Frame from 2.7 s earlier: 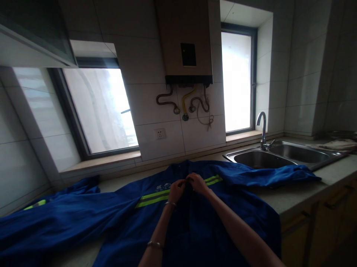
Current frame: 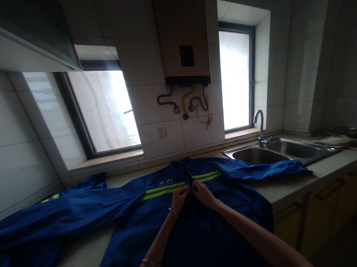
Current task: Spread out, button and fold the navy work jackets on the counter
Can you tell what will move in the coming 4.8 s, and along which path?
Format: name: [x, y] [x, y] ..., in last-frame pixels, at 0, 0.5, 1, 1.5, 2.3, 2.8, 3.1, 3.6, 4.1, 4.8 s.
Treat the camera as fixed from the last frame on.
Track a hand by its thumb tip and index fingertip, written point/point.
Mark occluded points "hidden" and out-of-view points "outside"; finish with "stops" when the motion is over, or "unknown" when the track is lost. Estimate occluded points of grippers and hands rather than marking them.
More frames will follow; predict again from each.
navy work jacket with reflective stripes: [188, 213] [185, 217] [195, 225] [195, 228] [194, 228] [195, 228] [199, 226] [199, 223] [200, 225] [201, 221]
left hand: [190, 190]/[191, 190] [183, 188]/[187, 193] [192, 203]/[191, 211] [203, 212]/[194, 221] [201, 210]/[194, 218] [200, 205]/[198, 211] [198, 208]/[196, 211] [195, 215]/[195, 203] [193, 213]/[192, 212] [206, 218]/[199, 228]
right hand: [192, 191]/[192, 190] [198, 232]/[194, 230] [215, 233]/[211, 235] [205, 226]/[203, 226] [202, 221]/[200, 224] [205, 238]/[203, 229] outside outside [229, 266]/outside [221, 235]/[207, 222]

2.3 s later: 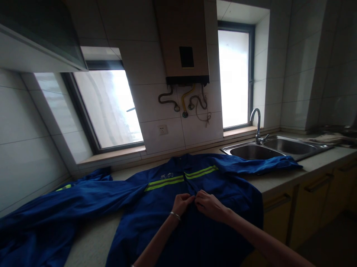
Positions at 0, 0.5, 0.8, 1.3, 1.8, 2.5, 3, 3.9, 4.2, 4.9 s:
navy work jacket with reflective stripes: [191, 210] [191, 210] [194, 209] [195, 208] [195, 206] [196, 203] [195, 202] [194, 203] [195, 204] [192, 204]
left hand: [196, 196]/[191, 203] [196, 192]/[194, 198] [194, 194]/[193, 198] [192, 201]/[192, 192] [190, 198]/[189, 198] [200, 200]/[194, 208] [197, 194]/[192, 203] [197, 194]/[189, 204] [199, 197]/[192, 205] [189, 185]/[188, 190]
right hand: [197, 205]/[196, 207] [200, 218]/[198, 211] [212, 249]/[211, 250] [201, 256]/[203, 249] [216, 233]/[221, 242] [211, 213]/[201, 203] [209, 206]/[199, 202] [204, 203]/[196, 203] [202, 203]/[199, 207] [204, 213]/[197, 204]

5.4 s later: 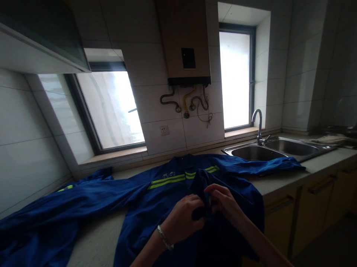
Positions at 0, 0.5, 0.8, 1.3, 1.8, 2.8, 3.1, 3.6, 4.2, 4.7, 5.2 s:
left hand: [204, 222]/[208, 214] [198, 211]/[208, 211] [206, 214]/[203, 208] [200, 208]/[204, 211] [202, 211]/[208, 206] [204, 213]/[212, 204] [201, 217]/[208, 212] [201, 217]/[206, 212] [199, 216]/[203, 212] [206, 214]/[212, 208] [209, 209]/[209, 207]
right hand: [209, 192]/[205, 193] [207, 208]/[205, 206] [209, 206]/[205, 206] [213, 212]/[207, 206] [216, 208]/[210, 209] [216, 208]/[211, 213] [215, 208]/[211, 215] [218, 210]/[211, 212] [209, 217]/[203, 209] [214, 213]/[208, 210] [219, 213]/[209, 213]

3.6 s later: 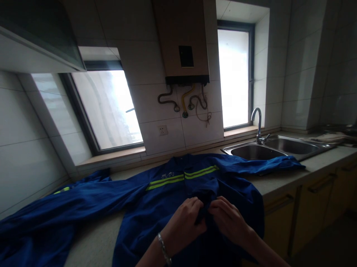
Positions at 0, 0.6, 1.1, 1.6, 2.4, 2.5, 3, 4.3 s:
left hand: [199, 220]/[204, 215] [197, 218]/[201, 214] [205, 217]/[210, 211] [207, 212]/[207, 209] [203, 215]/[211, 204] [203, 215]/[211, 206] [199, 226]/[203, 224] [164, 176]/[168, 178]
right hand: [216, 212]/[209, 215] [208, 219]/[202, 212] [212, 215]/[207, 213] [217, 215]/[207, 215] [214, 211]/[207, 210] [214, 211]/[207, 209] [223, 208]/[217, 205] unknown

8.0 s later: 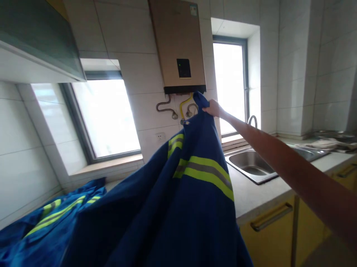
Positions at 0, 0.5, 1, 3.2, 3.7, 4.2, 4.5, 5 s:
navy work jacket with reflective stripes: hidden [137, 218] [139, 225] [98, 199] stops
navy work jacket with reflective stripes: [47, 226] [47, 226] [47, 226] [47, 226] [71, 197] [82, 183] [151, 226] [159, 228]

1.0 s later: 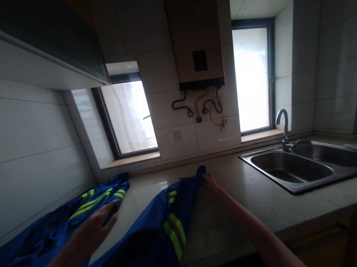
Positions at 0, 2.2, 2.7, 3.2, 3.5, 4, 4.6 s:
navy work jacket with reflective stripes: [159, 230] [113, 212] stops
navy work jacket with reflective stripes: [75, 219] [75, 219] [91, 198] [104, 182] [171, 231] [178, 232] [195, 230]
right hand: [203, 175]/[203, 175] [238, 210]/[232, 209] [238, 209]/[233, 210] [221, 181]/[211, 180] [214, 207]/[211, 207] [239, 212]/[229, 200] [253, 163]/[245, 160]

